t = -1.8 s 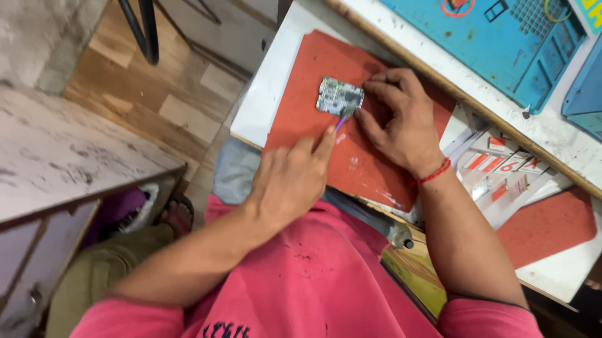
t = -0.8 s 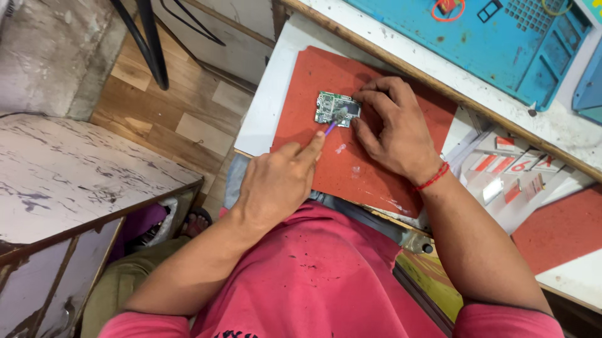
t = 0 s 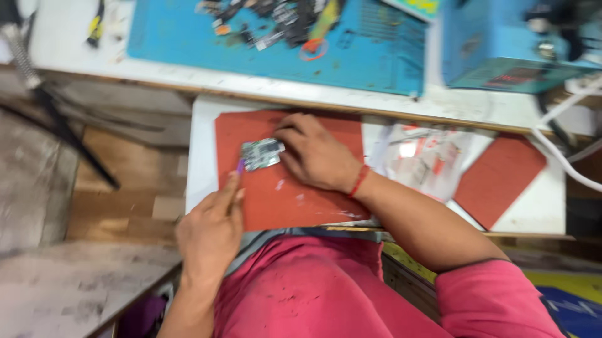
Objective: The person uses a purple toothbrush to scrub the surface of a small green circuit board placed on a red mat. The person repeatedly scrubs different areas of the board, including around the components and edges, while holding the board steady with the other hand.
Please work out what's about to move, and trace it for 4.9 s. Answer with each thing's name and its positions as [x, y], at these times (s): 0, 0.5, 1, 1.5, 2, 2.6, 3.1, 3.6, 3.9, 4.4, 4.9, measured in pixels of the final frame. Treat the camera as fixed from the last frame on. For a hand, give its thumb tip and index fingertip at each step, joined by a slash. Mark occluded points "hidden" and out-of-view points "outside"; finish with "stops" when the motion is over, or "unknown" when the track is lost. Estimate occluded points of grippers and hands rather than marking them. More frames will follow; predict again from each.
purple toothbrush: [239, 169] [246, 161] [232, 159] [239, 177] [232, 163] [238, 163] [232, 165] [257, 171] [258, 171] [263, 162] [256, 175]
small green circuit board: [262, 153] [263, 149] [258, 148] [252, 153] [250, 152] [250, 152] [249, 153] [251, 151] [250, 148] [247, 152] [246, 154]
left hand: [242, 197]/[240, 174] [243, 189]/[241, 165] [240, 195]/[232, 166] [235, 210]/[229, 179] [231, 203]/[228, 171] [232, 203]/[234, 171] [229, 209]/[229, 174] [244, 207]/[246, 169] [247, 206]/[247, 167] [250, 206]/[255, 169] [254, 208]/[252, 180]
right hand: [283, 155]/[276, 136] [284, 156]/[275, 130] [277, 157]/[276, 133] [271, 162]/[268, 137] [270, 160]/[266, 137] [270, 161]/[266, 139] [270, 161]/[264, 139] [273, 158]/[266, 137] [273, 156]/[267, 134] [273, 163]/[266, 134] [270, 166]/[266, 131]

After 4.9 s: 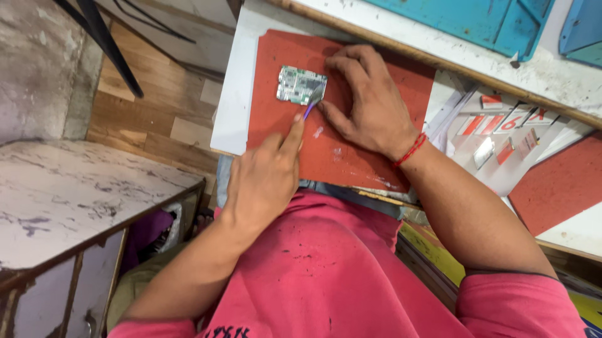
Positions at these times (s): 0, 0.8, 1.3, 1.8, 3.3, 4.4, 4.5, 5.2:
purple toothbrush: [307, 113] [300, 112] [294, 94] [291, 98] [286, 107] [313, 122] [293, 103] [303, 122]
small green circuit board: [301, 85] [306, 92] [309, 89] [309, 90] [310, 95] [314, 94] [317, 92] [305, 93]
left hand: [297, 149]/[301, 118] [292, 148]/[293, 120] [284, 142]/[292, 106] [278, 142]/[284, 110] [280, 146]/[284, 114] [292, 150]/[299, 119] [289, 137]/[292, 108] [286, 151]/[289, 121]
right hand: [325, 106]/[330, 62] [329, 100]/[325, 69] [332, 95]/[328, 68] [333, 97]/[331, 70] [333, 104]/[330, 73] [335, 101]/[335, 70] [340, 101]/[338, 72] [329, 98]/[327, 74]

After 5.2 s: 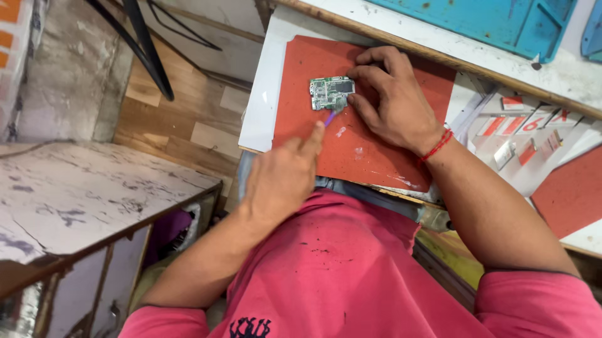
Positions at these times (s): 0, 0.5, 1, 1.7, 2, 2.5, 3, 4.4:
purple toothbrush: [328, 120] [321, 117] [312, 106] [329, 119] [315, 109] [315, 109] [320, 79] [338, 75]
small green circuit board: [331, 93] [332, 92] [334, 92] [336, 91] [336, 90] [337, 91] [336, 92] [321, 84]
left hand: [312, 148]/[315, 119] [308, 142]/[312, 116] [300, 135]/[305, 108] [306, 145]/[314, 115] [301, 142]/[308, 113] [296, 150]/[303, 109] [318, 114]/[313, 81] [319, 106]/[300, 52]

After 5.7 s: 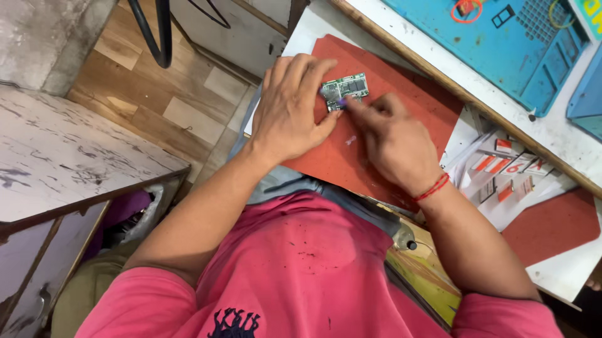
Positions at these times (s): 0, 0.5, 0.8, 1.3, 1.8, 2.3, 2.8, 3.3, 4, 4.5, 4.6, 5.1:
purple toothbrush: [342, 100] [350, 93] [358, 88] [368, 77] [371, 80] [371, 71] [358, 75] [341, 94] [358, 70] [361, 87] [344, 98] [339, 95]
left hand: [337, 113]/[334, 59] [336, 109]/[336, 69] [334, 112]/[333, 74] [337, 114]/[337, 72] [334, 112]/[331, 65] [333, 110]/[330, 67] [332, 109]/[325, 59] [330, 111]/[327, 63] [333, 108]/[326, 61] [330, 113]/[326, 66] [331, 109]/[328, 62] [329, 109]/[326, 58]
right hand: [370, 119]/[351, 92] [380, 113]/[360, 82] [374, 127]/[356, 94] [386, 126]/[363, 87] [387, 125]/[367, 91] [383, 113]/[367, 79] [374, 119]/[351, 81] [376, 120]/[352, 86] [377, 115]/[357, 78] [386, 121]/[362, 91] [382, 119]/[356, 89] [372, 132]/[350, 87]

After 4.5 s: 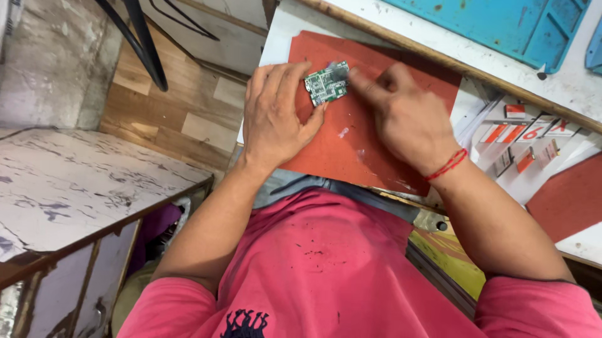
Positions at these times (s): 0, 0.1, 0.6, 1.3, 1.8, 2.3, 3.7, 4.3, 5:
purple toothbrush: [348, 76] [332, 90] [327, 88] [323, 93] [329, 83] [336, 63] [323, 88] [350, 59] [323, 91]
left hand: [320, 107]/[306, 63] [320, 103]/[308, 59] [318, 104]/[305, 56] [321, 102]/[309, 51] [320, 102]/[306, 52] [317, 104]/[302, 53] [315, 105]/[303, 58] [317, 103]/[306, 62] [320, 101]/[308, 57]
right hand: [378, 106]/[350, 80] [373, 105]/[342, 80] [365, 120]/[336, 78] [363, 113]/[333, 80] [364, 99]/[332, 72] [363, 101]/[335, 70] [356, 112]/[328, 82] [377, 101]/[352, 65] [360, 109]/[334, 82]

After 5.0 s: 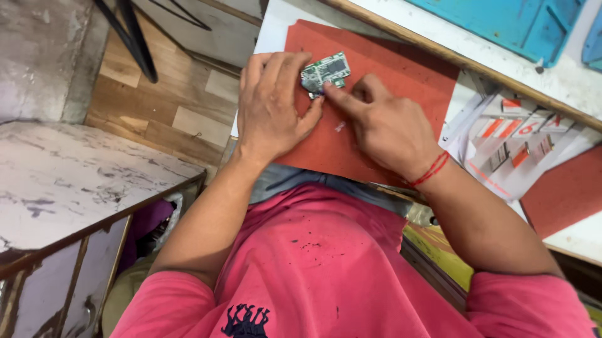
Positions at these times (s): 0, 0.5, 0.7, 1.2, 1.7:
purple toothbrush: [322, 89] [317, 95] [347, 62] [325, 84] [316, 94]
right hand: [359, 108]/[333, 80] [358, 112]/[333, 83] [376, 91]/[353, 56] [350, 109]/[330, 77] [359, 115]/[331, 82]

